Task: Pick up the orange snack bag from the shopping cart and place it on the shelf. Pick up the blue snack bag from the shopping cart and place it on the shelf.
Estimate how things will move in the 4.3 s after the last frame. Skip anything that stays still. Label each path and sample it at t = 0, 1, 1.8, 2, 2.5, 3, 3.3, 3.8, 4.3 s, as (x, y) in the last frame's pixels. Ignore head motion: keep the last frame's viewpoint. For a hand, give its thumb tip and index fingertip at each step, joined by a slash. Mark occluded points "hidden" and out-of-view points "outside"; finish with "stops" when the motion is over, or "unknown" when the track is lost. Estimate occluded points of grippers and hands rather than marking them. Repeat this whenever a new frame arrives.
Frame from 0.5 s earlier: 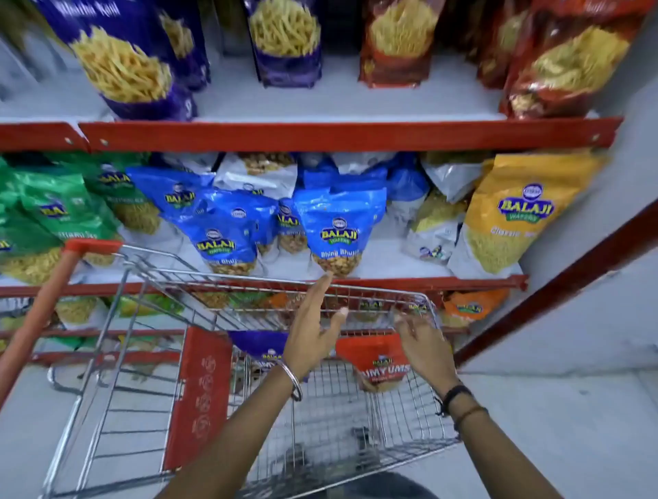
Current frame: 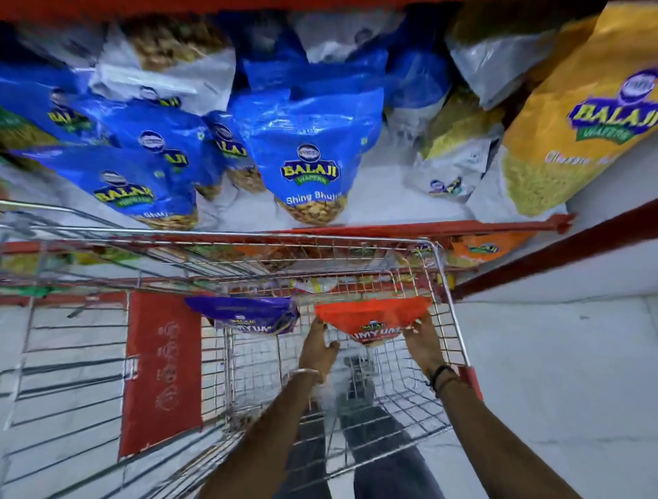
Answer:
orange Numyums snack bag: (372, 319) (373, 230) hidden outside outside stops
left hand: (339, 343)/(328, 316) (303, 236)/(307, 226) unknown
right hand: (400, 330)/(408, 310) (444, 246)/(448, 248) outside outside outside outside (293, 322)/(298, 301) (285, 325)/(284, 307) (293, 317)/(286, 312)

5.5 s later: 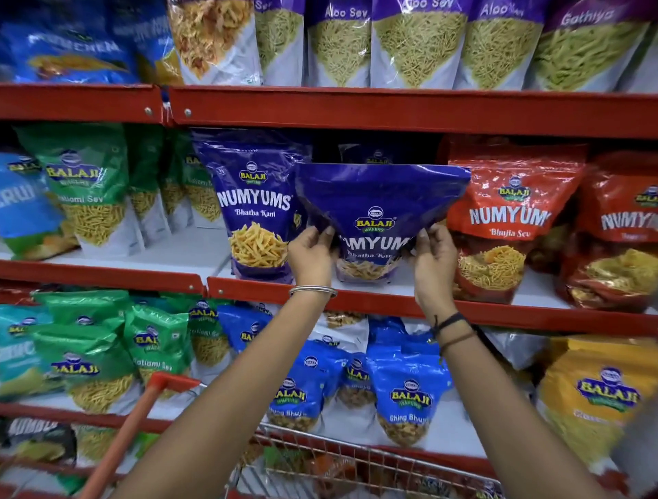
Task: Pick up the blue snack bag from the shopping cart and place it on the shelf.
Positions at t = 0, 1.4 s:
left hand: (333, 232)/(337, 232) (351, 239)/(342, 238)
right hand: (420, 227)/(415, 233) (417, 274)/(406, 269)

